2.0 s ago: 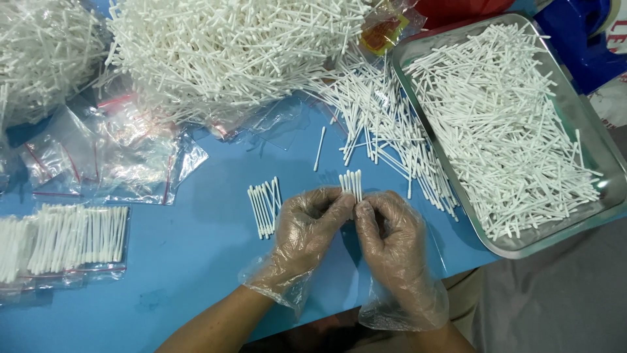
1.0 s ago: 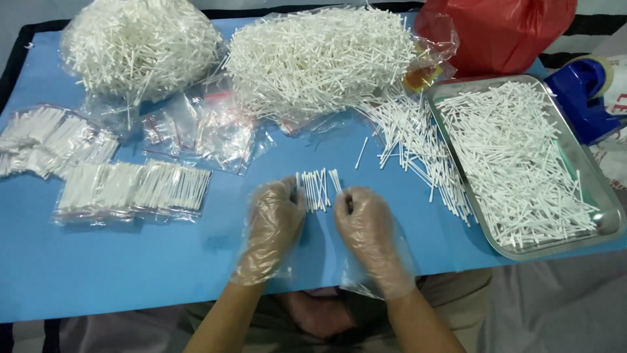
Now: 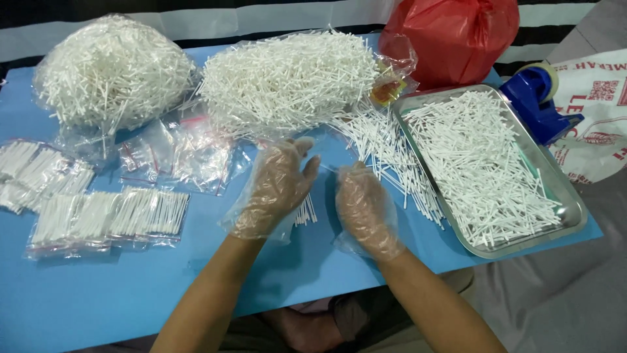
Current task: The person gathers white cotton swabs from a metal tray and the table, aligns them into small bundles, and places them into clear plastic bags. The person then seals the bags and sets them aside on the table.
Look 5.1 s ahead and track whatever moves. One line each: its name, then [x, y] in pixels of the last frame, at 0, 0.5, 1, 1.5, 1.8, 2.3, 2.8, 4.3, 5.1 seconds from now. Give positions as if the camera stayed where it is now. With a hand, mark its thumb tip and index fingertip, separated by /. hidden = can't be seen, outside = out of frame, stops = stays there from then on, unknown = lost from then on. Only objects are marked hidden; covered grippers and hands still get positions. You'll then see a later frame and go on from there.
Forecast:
small bunch of white cotton swabs: [331, 167] [334, 158] [341, 166] [335, 167] [336, 168] [340, 172] [360, 199] [340, 167] [343, 171]
left hand: [313, 149]/[314, 151] [316, 154]/[319, 151] [338, 169]/[348, 182] [333, 166]/[342, 170] [335, 167]/[343, 172] [345, 170]/[347, 175] [344, 188]/[347, 185] [328, 177]/[321, 193] [332, 179]/[327, 194]
right hand: [363, 164]/[375, 172] [350, 166]/[349, 166] [351, 156]/[340, 144] [369, 166]/[362, 164] [347, 187]/[345, 186] [349, 186]/[346, 195] [372, 197]/[370, 209] [382, 196]/[391, 214] [386, 203]/[385, 205]

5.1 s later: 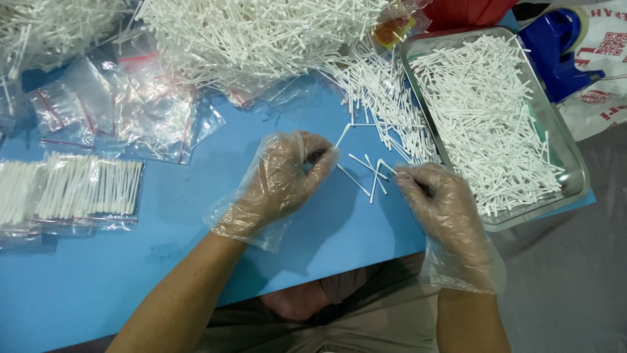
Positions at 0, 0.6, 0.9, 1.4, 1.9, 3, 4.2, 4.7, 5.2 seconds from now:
small bunch of white cotton swabs: [342, 137] [363, 156] [363, 154] [362, 156] [357, 155] [337, 140] [338, 141] [339, 142] [352, 147]
left hand: [333, 152]/[325, 170] [368, 165]/[371, 178] [362, 158]/[369, 171] [362, 156]/[364, 165] [372, 162]/[369, 166] [344, 141]/[342, 146] [344, 145]/[344, 153] [346, 146]/[345, 153] [364, 152]/[362, 159]
right hand: [394, 178]/[391, 180] [369, 181]/[367, 181] [362, 184]/[358, 196] [370, 194]/[371, 213] [362, 178]/[360, 186] [367, 171]/[361, 182] [375, 177]/[382, 162] [382, 166]/[384, 171] [358, 167]/[353, 177]

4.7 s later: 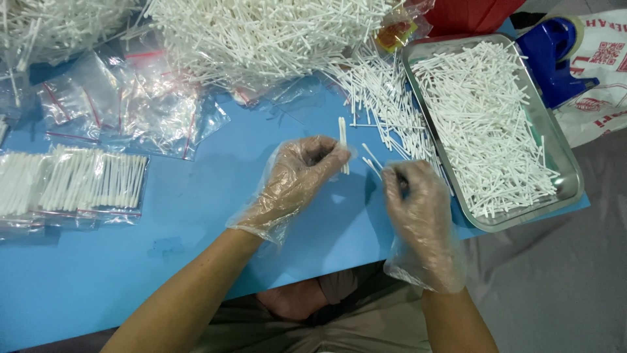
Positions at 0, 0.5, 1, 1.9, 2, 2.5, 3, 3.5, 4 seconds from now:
small bunch of white cotton swabs: [344, 145] [357, 150] [362, 153] [350, 155] [350, 156] [354, 162] [362, 164] [366, 163] [336, 155]
left hand: [351, 149]/[350, 156] [370, 155]/[367, 163] [371, 160]/[368, 163] [357, 155]/[352, 168] [356, 155]/[351, 169] [363, 159]/[359, 172] [368, 166]/[366, 172] [380, 165]/[376, 174] [346, 157]/[344, 162]
right hand: [385, 170]/[387, 175] [363, 170]/[357, 180] [355, 171]/[353, 183] [387, 190]/[399, 185] [392, 184]/[398, 185] [389, 179]/[385, 196] [360, 176]/[358, 193] [363, 174]/[358, 192] [339, 174]/[333, 189]

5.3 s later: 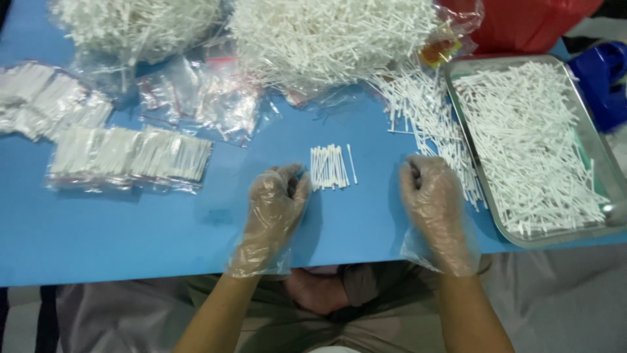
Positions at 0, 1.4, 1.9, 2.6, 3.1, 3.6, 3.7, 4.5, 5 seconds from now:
small clear zip bag: hidden [315, 90] [328, 107] [322, 114] [323, 116] [319, 118] [319, 118] [318, 118] [322, 80]
left hand: [304, 176]/[299, 171] [309, 121]/[304, 130] [345, 142]/[333, 79] [344, 142]/[333, 85] [345, 143]/[332, 90] [333, 143]/[330, 100] [333, 141]/[330, 102] [339, 136]/[334, 97] [336, 106]/[289, 47]
right hand: [401, 166]/[402, 166] [327, 104]/[326, 105] [345, 106]/[350, 123] [341, 106]/[342, 125] [333, 109]/[335, 113] [325, 114]/[328, 124] [320, 120]/[323, 125] [329, 119]/[322, 108] [360, 91]/[351, 93]

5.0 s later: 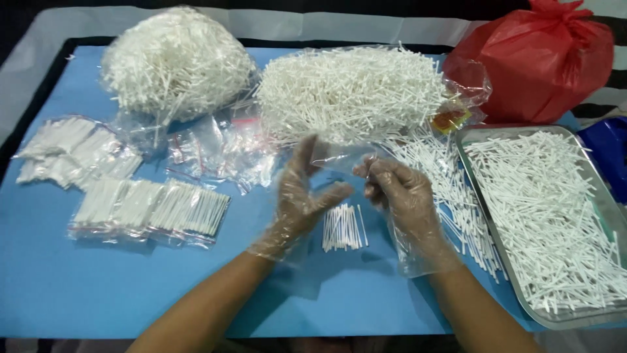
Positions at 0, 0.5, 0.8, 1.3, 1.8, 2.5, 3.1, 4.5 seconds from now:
small bunch of white cotton swabs: [358, 226] [358, 226] [358, 226] [361, 227] [355, 218] [360, 209] [302, 210] [281, 200]
small clear zip bag: [340, 158] [297, 168] [279, 171] [274, 179] [272, 180] [275, 179] [283, 186] [276, 193]
left hand: [353, 187]/[310, 127] [270, 149]/[308, 154] [236, 145]/[280, 158] [232, 152]/[275, 163] [234, 150]/[279, 166] [236, 154]/[286, 166] [248, 162]/[296, 173] [257, 184]/[291, 166]
right hand: [376, 168]/[366, 169] [310, 242]/[304, 189] [362, 220]/[363, 209] [359, 235]/[369, 241] [379, 234]/[378, 241] [359, 215]/[360, 228] [307, 215]/[308, 229] [290, 220]/[289, 218]

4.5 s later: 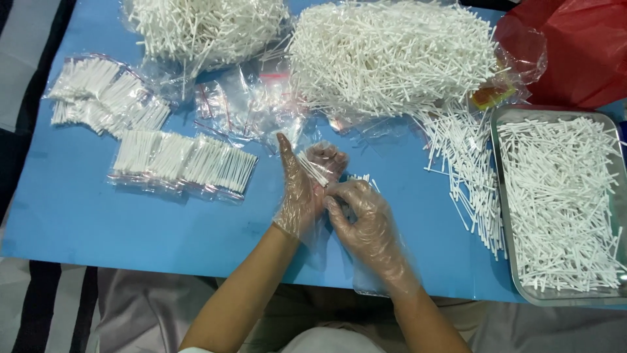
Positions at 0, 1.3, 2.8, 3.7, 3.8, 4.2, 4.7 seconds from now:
bundle of white cotton swabs: [364, 180] [365, 185] [332, 172] [333, 172] [334, 173] [330, 167] [328, 167]
small clear zip bag: [308, 160] [311, 156] [322, 162] stops
left hand: [289, 147]/[325, 135] [284, 128]/[325, 141] [328, 142]/[338, 146] [321, 143]/[339, 145] [321, 144]/[341, 145] [314, 146]/[343, 145] [317, 139]/[345, 147]
right hand: [326, 197]/[325, 195] [374, 194]/[380, 200] [340, 178]/[343, 177] [340, 188]/[347, 180] [342, 186]/[346, 181] [344, 183]/[351, 183] [356, 201]/[356, 182]

